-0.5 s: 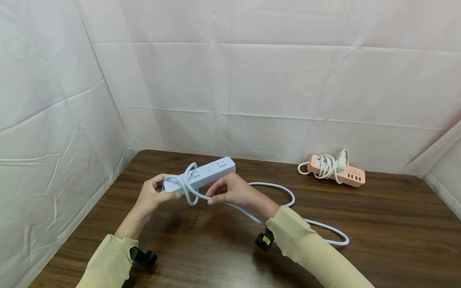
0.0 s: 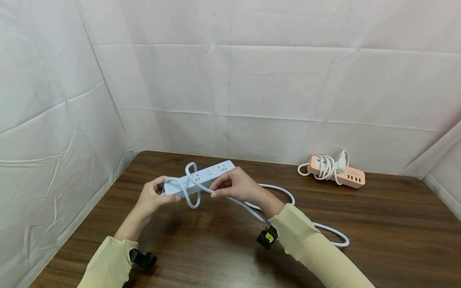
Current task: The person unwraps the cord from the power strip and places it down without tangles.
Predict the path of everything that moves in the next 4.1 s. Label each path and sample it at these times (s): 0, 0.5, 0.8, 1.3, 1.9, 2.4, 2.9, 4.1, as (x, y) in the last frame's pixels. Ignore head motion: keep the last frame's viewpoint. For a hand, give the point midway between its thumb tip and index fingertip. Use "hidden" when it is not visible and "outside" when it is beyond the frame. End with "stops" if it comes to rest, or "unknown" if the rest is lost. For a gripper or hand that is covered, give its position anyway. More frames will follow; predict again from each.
light blue power strip with cord: (200, 179) (201, 182) (201, 183) (201, 185) (201, 191) (201, 194) stops
left hand: (187, 189) (187, 190) (187, 191) (186, 193) (184, 197) (184, 199) stops
right hand: (217, 192) (221, 185) (224, 181) (228, 175) (232, 171) (234, 169) (234, 170) (238, 180)

